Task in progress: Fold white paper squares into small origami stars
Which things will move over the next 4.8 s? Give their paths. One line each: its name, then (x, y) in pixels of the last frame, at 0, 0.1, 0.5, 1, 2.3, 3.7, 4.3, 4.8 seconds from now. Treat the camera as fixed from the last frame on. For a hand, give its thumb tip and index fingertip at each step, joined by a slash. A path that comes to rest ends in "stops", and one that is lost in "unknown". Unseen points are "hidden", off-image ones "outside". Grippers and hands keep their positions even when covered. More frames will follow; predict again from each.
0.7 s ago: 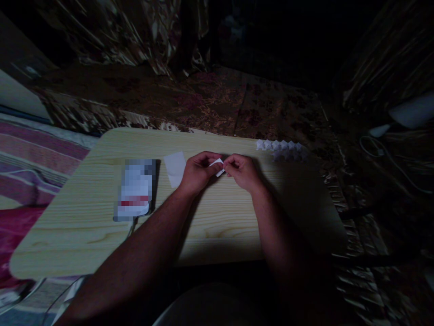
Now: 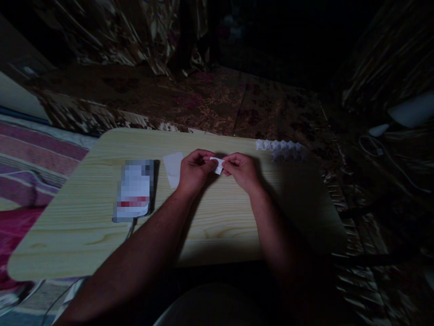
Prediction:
left hand: (218, 162)/(214, 157) (218, 162)/(214, 156) (218, 162)/(214, 157) (218, 163)/(214, 158) (219, 164)/(216, 160) (218, 162)/(216, 162) stops

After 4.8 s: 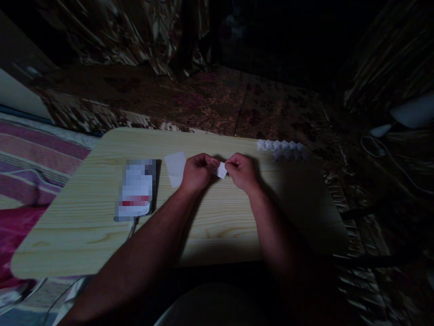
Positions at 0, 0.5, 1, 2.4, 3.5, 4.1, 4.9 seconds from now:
left hand: (219, 162)/(216, 165) (220, 163)/(218, 168) (219, 165)/(216, 171) (222, 169)/(218, 177) (216, 161)/(214, 165) (222, 165)/(220, 168) (217, 163)/(216, 165)

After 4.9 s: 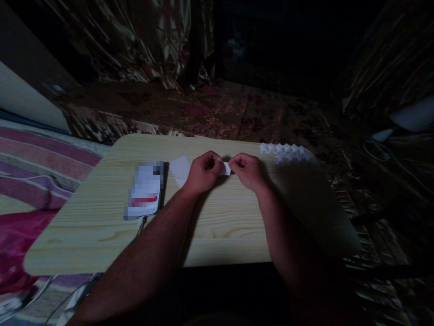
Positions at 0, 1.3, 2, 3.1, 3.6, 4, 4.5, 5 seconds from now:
left hand: (223, 162)/(222, 164) (223, 162)/(222, 156) (226, 163)/(226, 157) (223, 163)/(222, 161) stops
right hand: (231, 163)/(230, 165) (233, 166)/(230, 155) (233, 159)/(235, 164) (226, 168)/(233, 158) (235, 163)/(230, 160) (235, 163)/(230, 159) (235, 161)/(232, 160) (231, 164)/(231, 164)

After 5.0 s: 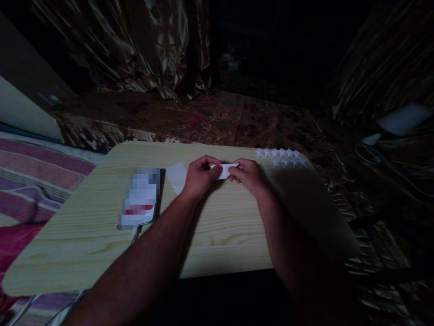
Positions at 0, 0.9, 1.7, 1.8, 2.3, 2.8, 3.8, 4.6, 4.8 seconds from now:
left hand: (223, 168)/(220, 165) (227, 173)/(225, 168) (228, 177)/(227, 172) (228, 176)/(227, 171) (223, 171)/(220, 164) (226, 171)/(223, 166) (220, 166)/(221, 168) stops
right hand: (229, 169)/(229, 170) (230, 169)/(228, 170) (231, 173)/(229, 174) (231, 173)/(230, 173) (240, 167)/(239, 168) (231, 169)/(231, 169) (231, 164)/(234, 166) (230, 165)/(233, 163) (230, 165)/(230, 165)

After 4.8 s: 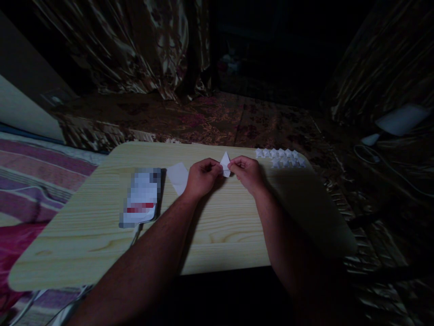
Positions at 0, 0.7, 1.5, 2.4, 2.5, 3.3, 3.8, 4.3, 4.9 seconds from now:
right hand: (229, 165)/(230, 165) (229, 166)/(230, 168) (229, 169)/(230, 170) (228, 170)/(229, 174) (228, 170)/(229, 174) (227, 170)/(229, 174) (227, 171)/(230, 175) (227, 167)/(232, 165) (228, 169)/(224, 166)

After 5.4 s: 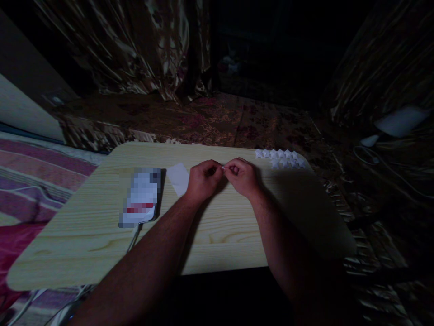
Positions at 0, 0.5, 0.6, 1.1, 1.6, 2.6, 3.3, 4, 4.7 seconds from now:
left hand: (222, 170)/(223, 171) (223, 172)/(224, 173) (223, 172)/(224, 173) (223, 169)/(223, 171) (219, 164)/(220, 165) (221, 166)/(220, 163) (221, 166)/(220, 167) (223, 167)/(221, 172) (221, 168)/(219, 171)

